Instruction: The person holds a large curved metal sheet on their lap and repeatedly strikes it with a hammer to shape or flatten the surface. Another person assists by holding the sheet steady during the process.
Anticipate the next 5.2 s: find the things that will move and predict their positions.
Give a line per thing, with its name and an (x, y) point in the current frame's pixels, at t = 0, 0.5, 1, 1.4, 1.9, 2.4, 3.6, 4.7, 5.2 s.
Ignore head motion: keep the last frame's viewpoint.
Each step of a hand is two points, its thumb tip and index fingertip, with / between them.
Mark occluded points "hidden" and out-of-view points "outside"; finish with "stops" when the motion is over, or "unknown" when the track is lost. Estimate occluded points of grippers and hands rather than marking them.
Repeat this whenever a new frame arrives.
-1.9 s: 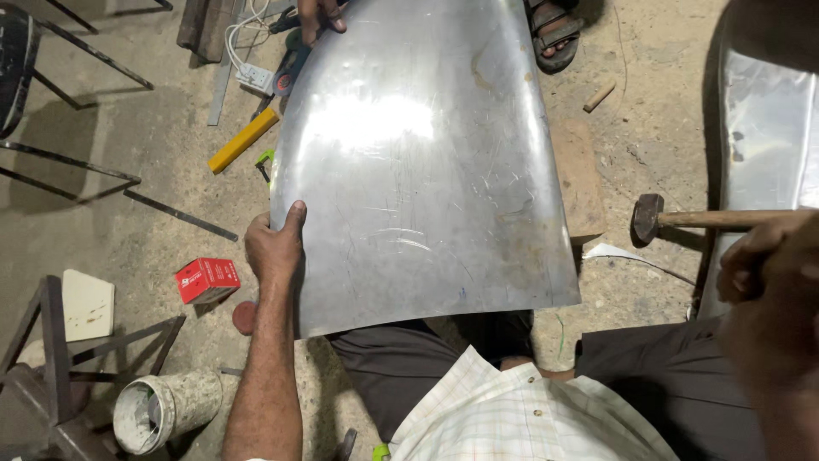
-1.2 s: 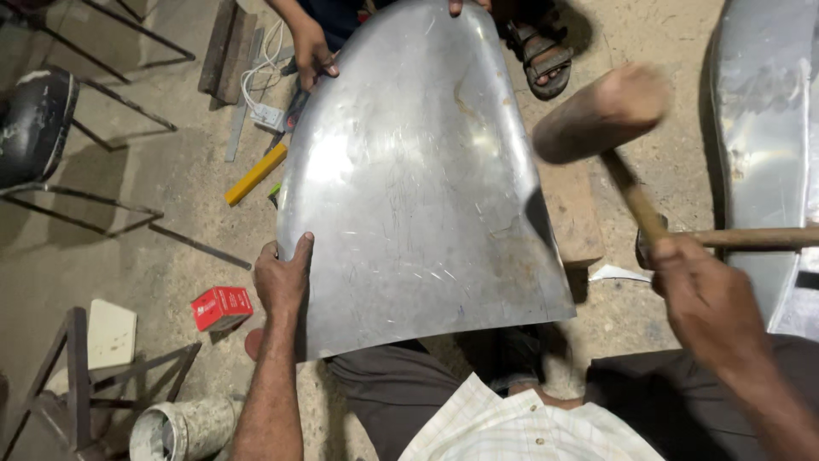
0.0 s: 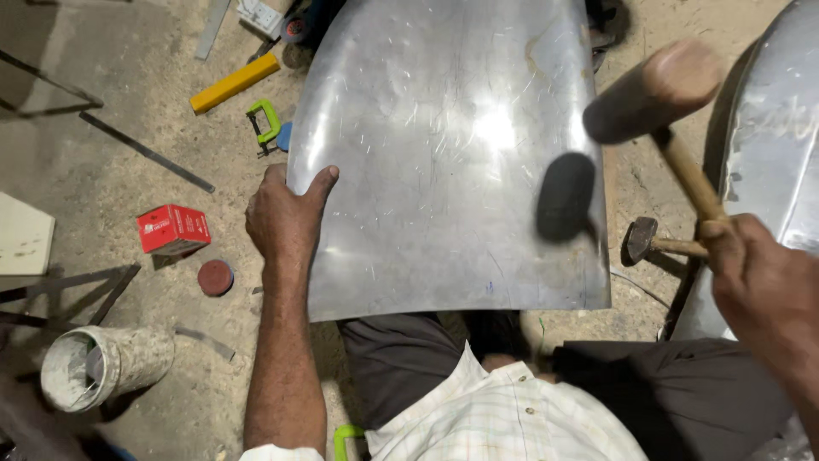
large curved metal sheet: (450, 134) (451, 118) (452, 120) (439, 133) (435, 135) (442, 128) (443, 115) (446, 115) (435, 129)
wooden mallet: (660, 125) (753, 88) outside outside outside (634, 188) (729, 231) (737, 195) (765, 229)
left hand: (335, 179)/(298, 182) (323, 148)/(293, 162) (324, 159)/(297, 171) (314, 158)/(292, 181) (315, 158)/(286, 186) (309, 152)/(291, 176) (306, 137)/(293, 165) (307, 140)/(294, 170) (307, 149)/(280, 167)
right hand: (727, 249)/(728, 270) (754, 250)/(739, 263) (781, 275)/(731, 261) (789, 272)/(733, 285) (814, 314)/(767, 306) (668, 285)/(660, 311) (709, 288)/(691, 283) (696, 289)/(687, 296) (741, 299)/(709, 291)

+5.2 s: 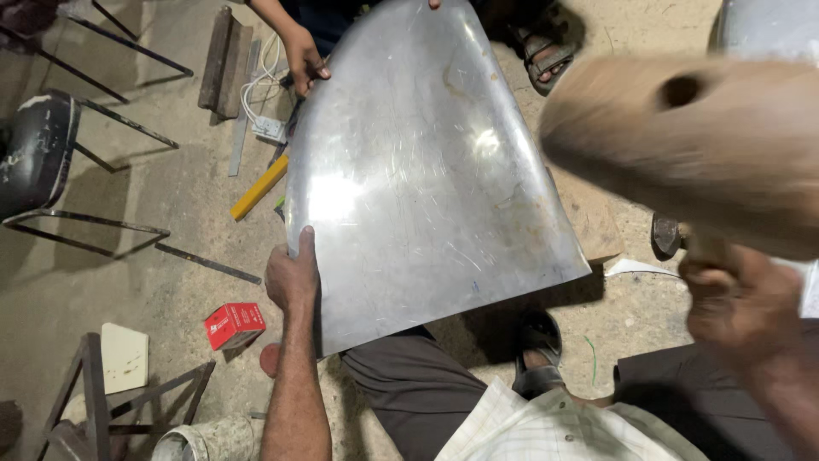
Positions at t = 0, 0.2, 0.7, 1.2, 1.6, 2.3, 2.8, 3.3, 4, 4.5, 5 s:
large curved metal sheet: (416, 179) (419, 179) (419, 161) (416, 146) (417, 144) (413, 153) (418, 144) (411, 140) (404, 152) (406, 157) (409, 157)
wooden mallet: (706, 192) (643, 122) (731, 135) (732, 191) (777, 160) (648, 170) (720, 116) (722, 114) (726, 111) (758, 191) (563, 175)
left hand: (310, 231)/(294, 251) (320, 226)/(301, 245) (316, 205)/(299, 236) (305, 194)/(297, 222) (303, 187)/(297, 213) (310, 183)/(300, 207) (307, 183)/(298, 210) (306, 181)/(295, 205) (313, 183)/(305, 207) (311, 201)/(295, 210) (310, 205)/(292, 216)
right hand: (698, 268)/(687, 265) (694, 238)/(672, 264) (717, 257)/(692, 276) (674, 262)/(689, 276) (720, 280)/(687, 277) (682, 289)/(666, 309) (737, 287)/(711, 298) (717, 270)/(715, 283) (739, 246)/(710, 263) (689, 268)/(709, 265) (652, 261)/(687, 262)

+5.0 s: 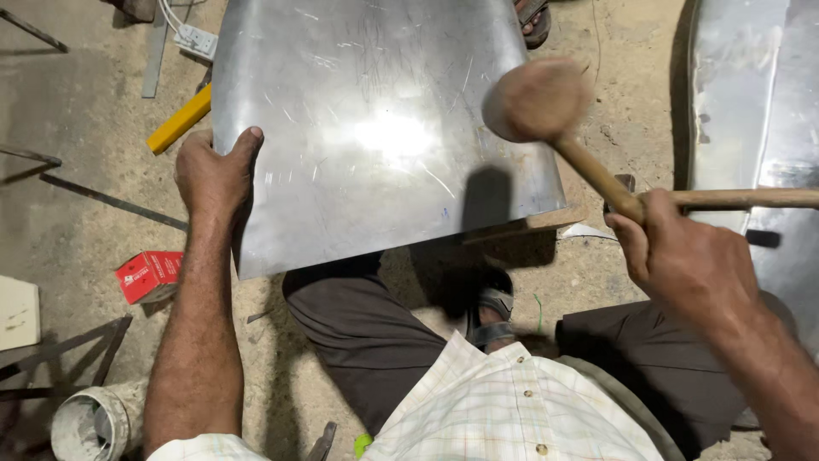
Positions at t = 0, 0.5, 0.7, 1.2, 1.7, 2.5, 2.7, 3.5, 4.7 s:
large curved metal sheet: (381, 90) (382, 103) (383, 112) (377, 104) (382, 101) (381, 94) (393, 101) (386, 97) (386, 115)
wooden mallet: (553, 128) (580, 108) (574, 125) (662, 60) (590, 106) (611, 181) (615, 148) (610, 99) (583, 117)
left hand: (258, 134)/(233, 146) (259, 158)/(236, 168) (264, 164)/(242, 173) (258, 155)/(232, 158) (471, 281)/(468, 198) (458, 235)/(496, 208) (479, 234)/(509, 209) (484, 233)/(507, 205) (476, 244)/(501, 219)
right hand: (630, 223)/(659, 226) (631, 222)/(645, 230) (637, 225)/(660, 232) (670, 206)/(674, 222) (564, 220)/(584, 213) (646, 263)/(633, 277) (649, 250)/(655, 261) (648, 216)/(649, 239) (637, 233)/(647, 253)

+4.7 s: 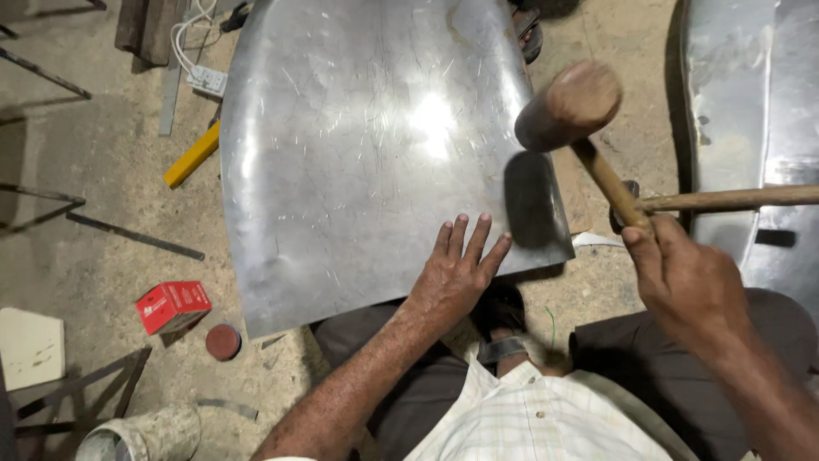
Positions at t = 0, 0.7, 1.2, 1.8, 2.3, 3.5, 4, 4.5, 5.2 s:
large curved metal sheet: (386, 141) (388, 141) (387, 140) (384, 135) (385, 140) (386, 141) (387, 144) (383, 162) (389, 154)
wooden mallet: (577, 132) (546, 154) (665, 93) (653, 152) (607, 141) (585, 157) (613, 127) (685, 108) (602, 131)
left hand: (481, 261)/(504, 234) (482, 270)/(502, 242) (469, 268)/(499, 243) (481, 270)/(503, 241) (477, 271)/(500, 242) (496, 278)/(512, 245) (488, 276)/(514, 245) (479, 283)/(501, 254) (481, 290)/(506, 259)
right hand: (639, 244)/(653, 262) (622, 242)/(647, 256) (683, 240)/(660, 256) (680, 242)/(679, 253) (648, 246)/(653, 263) (665, 251)/(675, 265) (683, 242)/(671, 266) (713, 261)/(673, 274) (665, 237)/(661, 256)

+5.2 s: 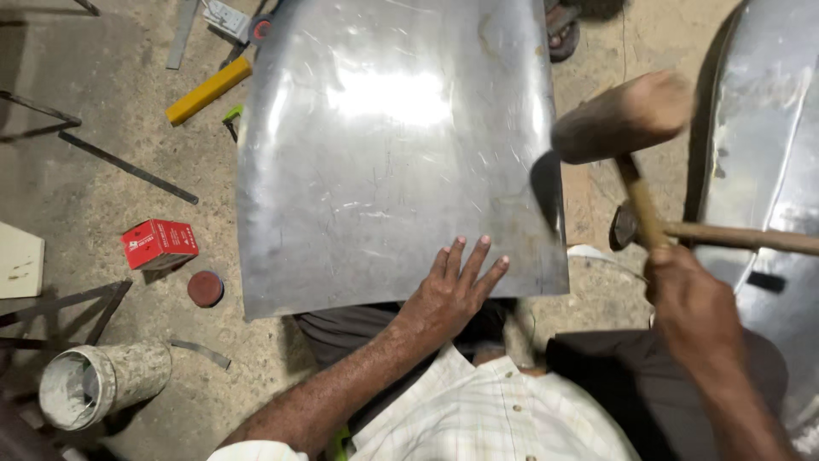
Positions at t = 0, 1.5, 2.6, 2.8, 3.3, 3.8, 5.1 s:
large curved metal sheet: (403, 131) (413, 135) (409, 156) (405, 165) (408, 168) (410, 166) (415, 157)
wooden mallet: (622, 147) (711, 208) (739, 52) (569, 139) (633, 125) (795, 302) (681, 113)
left hand: (470, 284)/(501, 258) (459, 298)/(492, 275) (476, 324)/(500, 297) (468, 329)/(494, 301) (457, 330)/(485, 302) (446, 335)/(475, 305) (482, 331)/(504, 299)
right hand: (662, 264)/(653, 282) (703, 268)/(673, 270) (733, 233)/(701, 246) (629, 238)/(651, 267) (664, 243)/(643, 268) (795, 292)/(720, 297) (664, 211)/(686, 216)

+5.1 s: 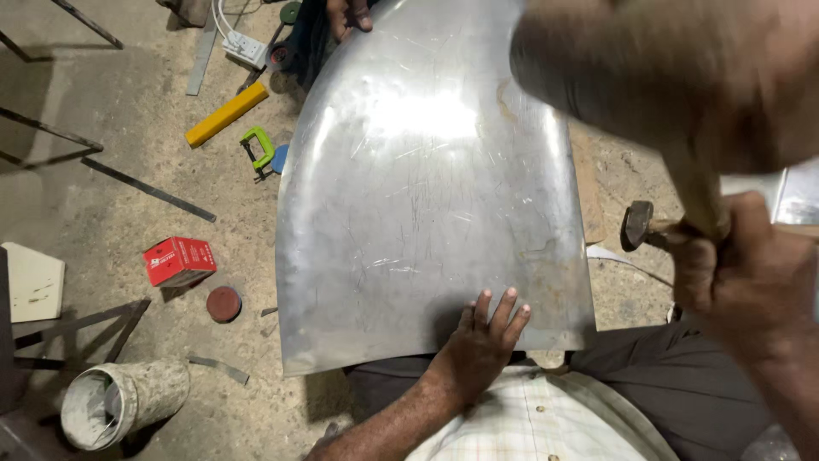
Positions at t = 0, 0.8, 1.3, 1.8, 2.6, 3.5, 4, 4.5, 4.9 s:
large curved metal sheet: (433, 173) (435, 179) (442, 183) (442, 181) (455, 184) (433, 169) (420, 134) (426, 124) (425, 116)
wooden mallet: (685, 128) (570, 166) (603, 168) (699, 277) (666, 272) (665, 256) (635, 210) (780, 83) (764, 52)
left hand: (501, 338)/(522, 306) (496, 333)/(520, 300) (508, 374)/(518, 308) (567, 154)/(549, 92) (572, 259)/(562, 177) (468, 318)/(504, 311) (457, 252)/(504, 238) (464, 247)/(506, 226) (470, 246)/(511, 223)
right hand: (674, 217)/(695, 221) (660, 242)/(698, 238) (681, 282)/(698, 283) (669, 357)/(668, 371) (654, 360)/(658, 369) (665, 347)/(654, 367) (654, 310)/(648, 336) (746, 267)/(722, 274) (733, 224)/(707, 239)

